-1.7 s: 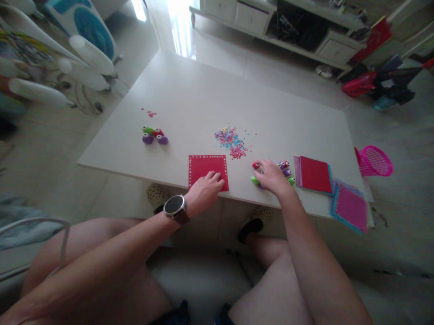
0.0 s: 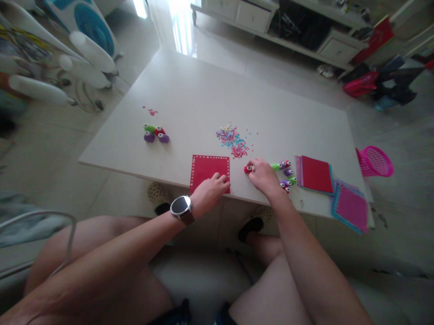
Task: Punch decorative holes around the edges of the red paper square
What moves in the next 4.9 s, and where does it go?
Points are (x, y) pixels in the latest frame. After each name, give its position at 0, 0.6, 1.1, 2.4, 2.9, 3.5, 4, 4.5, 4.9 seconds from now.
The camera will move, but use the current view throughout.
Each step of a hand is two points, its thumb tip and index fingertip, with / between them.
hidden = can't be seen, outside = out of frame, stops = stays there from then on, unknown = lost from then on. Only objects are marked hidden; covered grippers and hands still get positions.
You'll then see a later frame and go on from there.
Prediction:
green craft punch: (256, 181) (255, 182) (241, 181) (232, 181) (232, 181) (230, 181) (229, 180) (230, 181) (238, 177)
left hand: (220, 190)/(227, 190) (222, 189)/(227, 189) (223, 188)/(226, 190) (220, 188)/(227, 185) (221, 188)/(226, 187) (215, 188)/(232, 179) (219, 189)/(233, 182) (218, 187)/(232, 182) (218, 186)/(228, 182)
right hand: (254, 172)/(248, 171) (257, 181)/(252, 178) (241, 182)/(241, 181) (233, 180)/(233, 181) (233, 180)/(233, 180) (232, 179)/(232, 179) (231, 179)/(234, 179) (234, 179)/(236, 179) (239, 181)/(239, 176)

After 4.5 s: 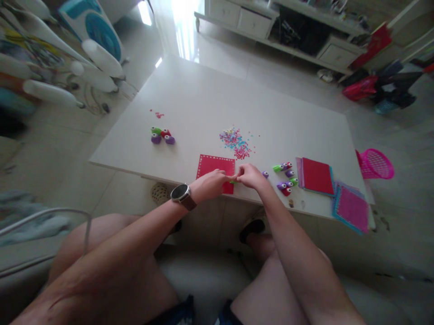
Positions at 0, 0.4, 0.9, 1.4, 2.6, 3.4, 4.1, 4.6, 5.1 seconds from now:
green craft punch: (232, 181) (240, 177) (246, 178) (244, 178) hidden (254, 174) stops
left hand: (221, 187)/(234, 182) (221, 186)/(230, 182) (220, 187)/(227, 185) stops
right hand: (236, 179)/(238, 179) (240, 181)/(241, 176) (251, 179)/(246, 177) (241, 179)/(239, 179) (237, 179)/(233, 178) (233, 184)/(233, 187) (233, 184)/(232, 187) (251, 173)/(248, 174) (268, 176)/(262, 175)

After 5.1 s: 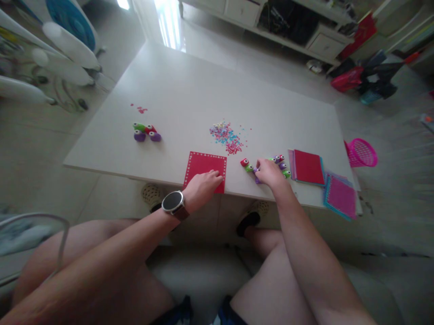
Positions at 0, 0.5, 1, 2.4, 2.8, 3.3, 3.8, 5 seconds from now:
green craft punch: (249, 169) (235, 174) (235, 169) hidden (251, 166) stops
purple craft punch: (257, 170) (243, 169) (237, 175) (238, 180) (231, 181) (229, 181) (226, 182) (224, 181)
right hand: (262, 171)/(256, 169) (241, 172)/(241, 170) (235, 177)/(230, 174) (239, 181)/(238, 178) (232, 180)/(230, 179) (231, 183)/(229, 181) (228, 181)/(230, 181) (227, 179)/(228, 177)

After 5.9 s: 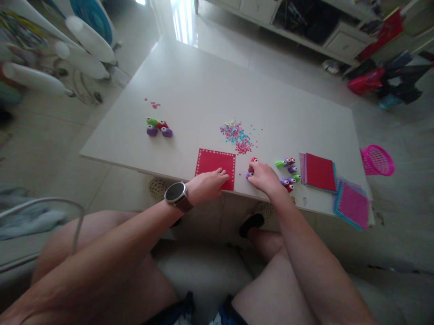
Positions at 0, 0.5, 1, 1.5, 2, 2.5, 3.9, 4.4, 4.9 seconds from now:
red craft punch: (254, 161) (254, 161) (254, 161) (254, 161) hidden hidden (260, 160) (252, 156) (243, 180)
purple craft punch: (249, 176) (249, 175) (250, 175) (250, 174) (252, 171) (254, 166) stops
right hand: (252, 176)/(249, 174) (250, 172)/(243, 160) (249, 171)/(240, 161) (254, 175)/(245, 172) (256, 172)/(248, 169) (258, 168)/(250, 166) (262, 168)/(254, 164) (254, 160)/(249, 159) (242, 179)/(239, 177)

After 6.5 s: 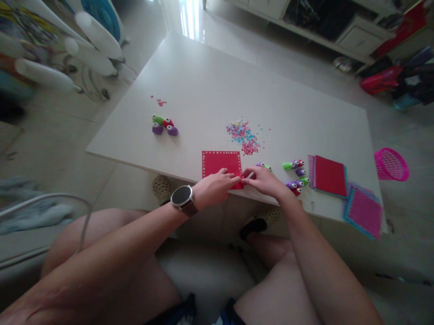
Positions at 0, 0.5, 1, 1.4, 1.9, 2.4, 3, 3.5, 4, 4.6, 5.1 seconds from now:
red craft punch: (242, 181) (242, 182) (241, 182) (241, 181) (240, 181) (243, 180) (256, 173) (254, 173) (256, 174) (257, 176) (259, 177)
right hand: (242, 180)/(241, 181) (243, 180)/(242, 179) (242, 180)/(244, 178) (241, 181)/(244, 178) (241, 181)/(245, 182) (244, 178)/(248, 179) (256, 175)/(254, 176) (257, 176)/(248, 174) (255, 174)/(247, 167) (260, 173)/(253, 168) (262, 178)/(256, 176)

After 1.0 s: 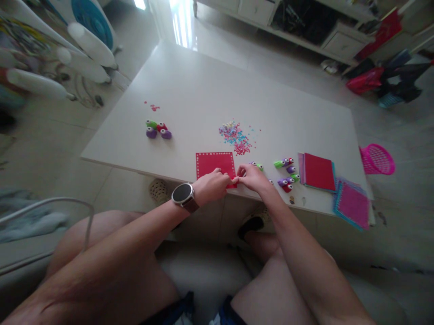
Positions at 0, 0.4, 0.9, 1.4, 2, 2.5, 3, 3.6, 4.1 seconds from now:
red craft punch: (235, 181) (234, 180) (234, 181) (237, 179) (249, 173) (247, 172) (248, 173) (250, 175) (251, 176)
right hand: (236, 180)/(237, 178) (235, 180)/(238, 178) (235, 181)/(238, 181) (238, 178)/(242, 178) (249, 174)/(247, 175) (249, 175)/(241, 173) (248, 173)/(240, 167) (252, 172)/(246, 167) (255, 177)/(249, 175)

